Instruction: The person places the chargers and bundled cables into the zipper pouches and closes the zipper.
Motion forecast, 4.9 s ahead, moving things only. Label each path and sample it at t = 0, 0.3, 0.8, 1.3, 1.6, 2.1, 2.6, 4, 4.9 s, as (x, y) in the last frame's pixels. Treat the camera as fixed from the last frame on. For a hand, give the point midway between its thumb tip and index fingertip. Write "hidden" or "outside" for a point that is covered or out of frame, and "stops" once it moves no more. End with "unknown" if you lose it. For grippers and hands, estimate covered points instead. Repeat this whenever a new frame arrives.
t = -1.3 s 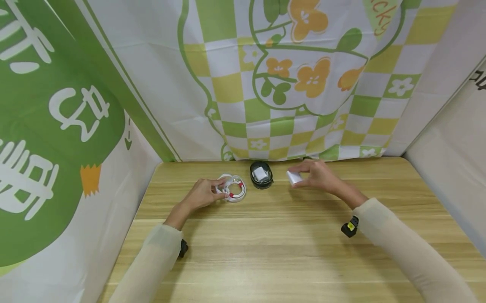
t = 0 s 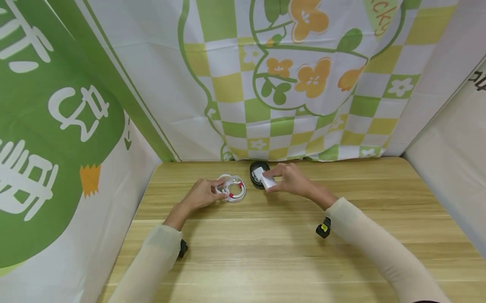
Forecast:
white charger block: (268, 181) (263, 182) (255, 184) (247, 186) (244, 187) (239, 188) (236, 188) (235, 189) (234, 184)
left hand: (221, 188) (221, 187) (221, 188) (221, 187) (221, 188) (221, 187) (221, 187) (222, 186) (224, 173)
right hand: (258, 182) (254, 183) (245, 184) (238, 186) (235, 187) (230, 189) (225, 189) (229, 188) (238, 180)

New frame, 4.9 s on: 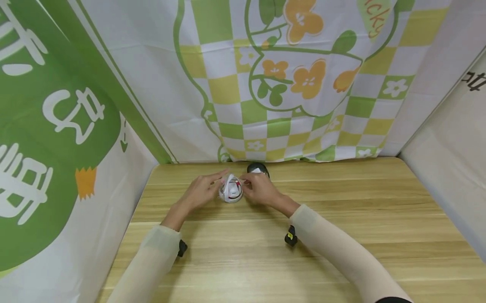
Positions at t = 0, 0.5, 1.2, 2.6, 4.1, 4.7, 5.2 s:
white charger block: (231, 186) (231, 186) (233, 186) (233, 190) (239, 194) stops
clear white-rimmed zipper pouch with cable: (231, 190) (231, 191) (230, 191) (230, 191) (237, 198) stops
left hand: (221, 175) (221, 174) (225, 175) (227, 179) (222, 193) (236, 192) (234, 194)
right hand: (236, 182) (234, 183) (231, 190) (232, 194) (237, 187) stops

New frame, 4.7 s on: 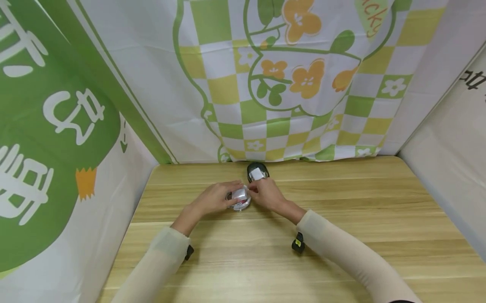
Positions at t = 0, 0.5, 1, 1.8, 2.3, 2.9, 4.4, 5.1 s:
right hand: (240, 189) (239, 188) (243, 189) (242, 208) (235, 211) (234, 210) (251, 199) (249, 204)

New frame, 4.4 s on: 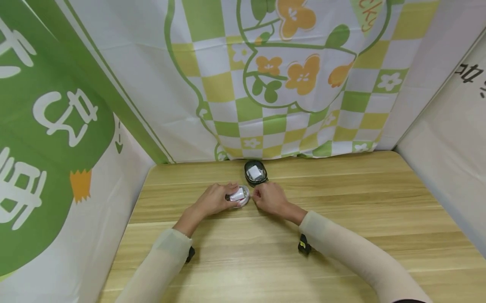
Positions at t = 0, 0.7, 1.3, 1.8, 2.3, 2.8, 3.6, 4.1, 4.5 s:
right hand: (248, 197) (247, 202) (242, 209) (243, 208) (248, 198) (249, 193) (248, 203) stops

